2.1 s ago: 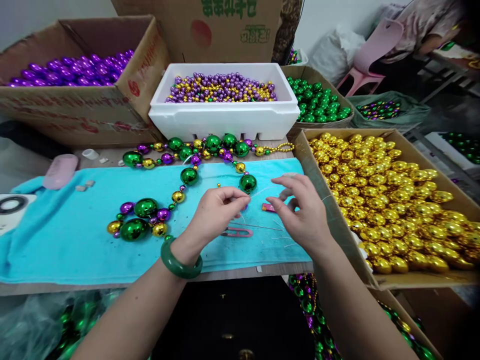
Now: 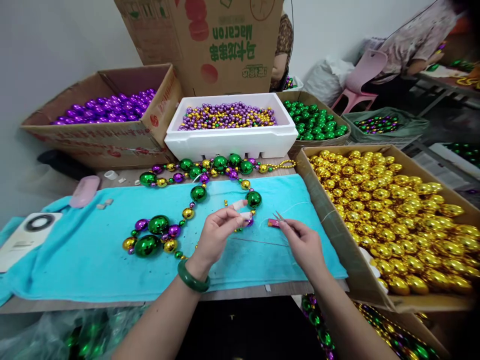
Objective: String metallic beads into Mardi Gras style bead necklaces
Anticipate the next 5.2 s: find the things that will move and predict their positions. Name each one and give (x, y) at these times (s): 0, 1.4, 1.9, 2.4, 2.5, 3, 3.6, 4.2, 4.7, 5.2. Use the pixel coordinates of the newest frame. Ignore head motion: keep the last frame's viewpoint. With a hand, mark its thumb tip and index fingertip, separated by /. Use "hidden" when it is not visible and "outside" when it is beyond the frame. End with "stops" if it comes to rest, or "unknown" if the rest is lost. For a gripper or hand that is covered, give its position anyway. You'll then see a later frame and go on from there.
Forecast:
pink thread snips: (286, 224) (283, 244) stops
long beading needle: (259, 241) hidden (245, 238) (231, 243) (232, 240) (232, 228) (239, 226) (245, 240) (249, 218) (254, 206)
thin white thread: (257, 214) hidden (292, 208) (237, 223) (239, 223) (237, 222) (241, 224) (271, 243) (252, 236) (255, 234)
left hand: (245, 220)/(244, 223) (273, 252)/(272, 253) (248, 225)/(251, 219) (235, 232)/(239, 225) (234, 232)/(238, 224) (235, 233)/(239, 225) (239, 238)/(247, 227) (228, 246)/(232, 248) (227, 205)/(231, 194) (228, 205)/(230, 203)

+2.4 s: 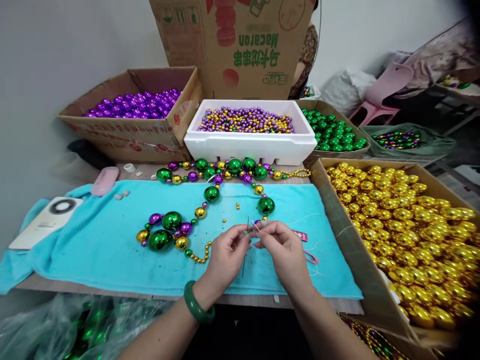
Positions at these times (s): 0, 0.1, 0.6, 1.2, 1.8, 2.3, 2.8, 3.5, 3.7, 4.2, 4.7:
long beading needle: (245, 247) (246, 245) (248, 232) (255, 231) (258, 246) (263, 224) (268, 212) (249, 223) (249, 223) (251, 224) (246, 226)
thin white thread: (256, 228) (256, 228) (254, 227) (257, 229) (285, 252) (265, 243) (267, 241) (249, 243) stops
small gold bead: (237, 206) (237, 206) (237, 206) (237, 206) (237, 206) hidden hidden (219, 198) (219, 198) (228, 204) (217, 196)
left hand: (250, 237)/(254, 229) (250, 236)/(253, 229) (250, 238)/(254, 229) (254, 243)/(262, 233) (241, 250)/(244, 252) (245, 208)/(249, 198) (240, 208)/(242, 206) (218, 197)/(221, 190) (217, 199)/(221, 192) (226, 208)/(230, 198) (215, 199)/(214, 189)
right hand: (258, 231)/(261, 238) (256, 232)/(259, 239) (257, 232)/(260, 238) (260, 225)/(260, 229) (314, 224)/(314, 210) (275, 233)/(270, 234) (283, 230)/(281, 232) (271, 242)/(270, 245) (271, 242)/(270, 244) (269, 241)/(268, 244) (269, 245)/(268, 249)

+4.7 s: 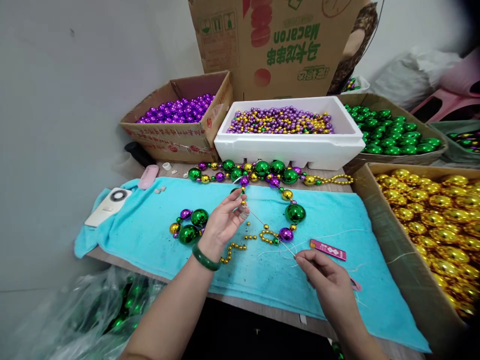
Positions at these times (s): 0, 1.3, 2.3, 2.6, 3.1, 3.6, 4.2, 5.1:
long beading needle: (271, 233) (264, 230) (271, 230) (271, 230) (277, 225) (273, 228) (263, 236) (262, 234)
small gold bead: (244, 198) (243, 200) (287, 251) (288, 251) (293, 247) (290, 250) (284, 257) (280, 257)
left hand: (242, 201)/(241, 191) (240, 201)/(236, 193) (245, 205)/(249, 200) (246, 206)/(249, 200) (252, 241)/(259, 238) (251, 225)/(253, 219) (237, 207)/(237, 202) (236, 205)/(234, 200)
right hand: (298, 257)/(297, 262) (283, 258)/(282, 260) (292, 255)/(291, 259) (293, 257)/(293, 260) (296, 253)/(295, 253) (294, 256)/(293, 257) (288, 261)/(287, 264) (283, 260)/(282, 262)

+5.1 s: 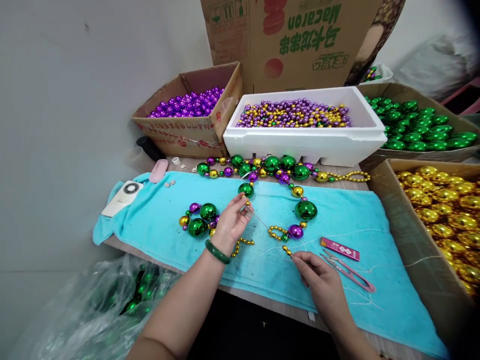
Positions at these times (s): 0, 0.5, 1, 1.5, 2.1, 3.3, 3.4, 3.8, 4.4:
small gold bead: (289, 253) (279, 253) (281, 252) (283, 252) (285, 250) (286, 250) stops
left hand: (245, 200)/(243, 195) (244, 198)/(240, 194) (245, 198)/(243, 194) (244, 198)/(242, 193) (248, 200)/(249, 195) (245, 197)/(251, 201) stops
right hand: (293, 257)/(291, 259) (282, 257)/(280, 259) (284, 257)/(282, 259) (286, 257)/(284, 260) (288, 255)/(286, 258) (291, 256)/(288, 257) (292, 257)/(289, 257) (293, 258)/(292, 260) (293, 259)/(291, 261)

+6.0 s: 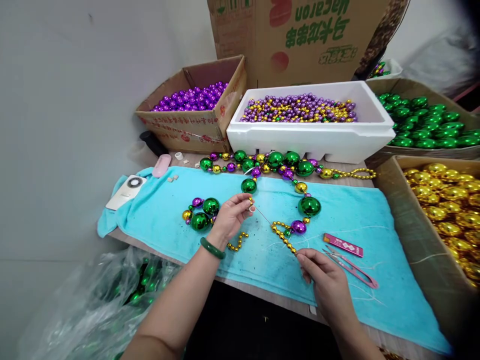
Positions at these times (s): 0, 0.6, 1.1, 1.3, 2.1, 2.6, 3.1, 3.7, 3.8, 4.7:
left hand: (251, 202)/(251, 197) (257, 207)/(255, 197) (248, 200)/(247, 193) (247, 200)/(246, 193) (246, 237)/(252, 237) (245, 204)/(248, 200) (244, 201)/(245, 201) stops

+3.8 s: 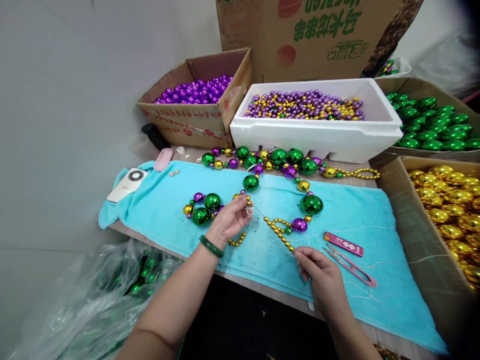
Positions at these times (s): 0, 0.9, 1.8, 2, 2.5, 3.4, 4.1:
long beading needle: (272, 226) (271, 229) (274, 222) (277, 221) (280, 220) (275, 225) (274, 226)
small gold bead: (292, 249) (289, 250) (293, 248) (296, 247) (302, 247) (294, 248) (293, 249)
left hand: (247, 199)/(247, 198) (245, 197)/(245, 197) (251, 234)/(251, 231) (253, 218)/(254, 215) (253, 196)/(256, 193) (249, 194)/(250, 192) (251, 198)/(250, 194)
right hand: (296, 252)/(293, 253) (293, 252)/(291, 254) (297, 251)/(296, 251) (300, 251)/(300, 252) (305, 251)/(303, 251) (298, 252)/(296, 252) (296, 252)/(295, 252)

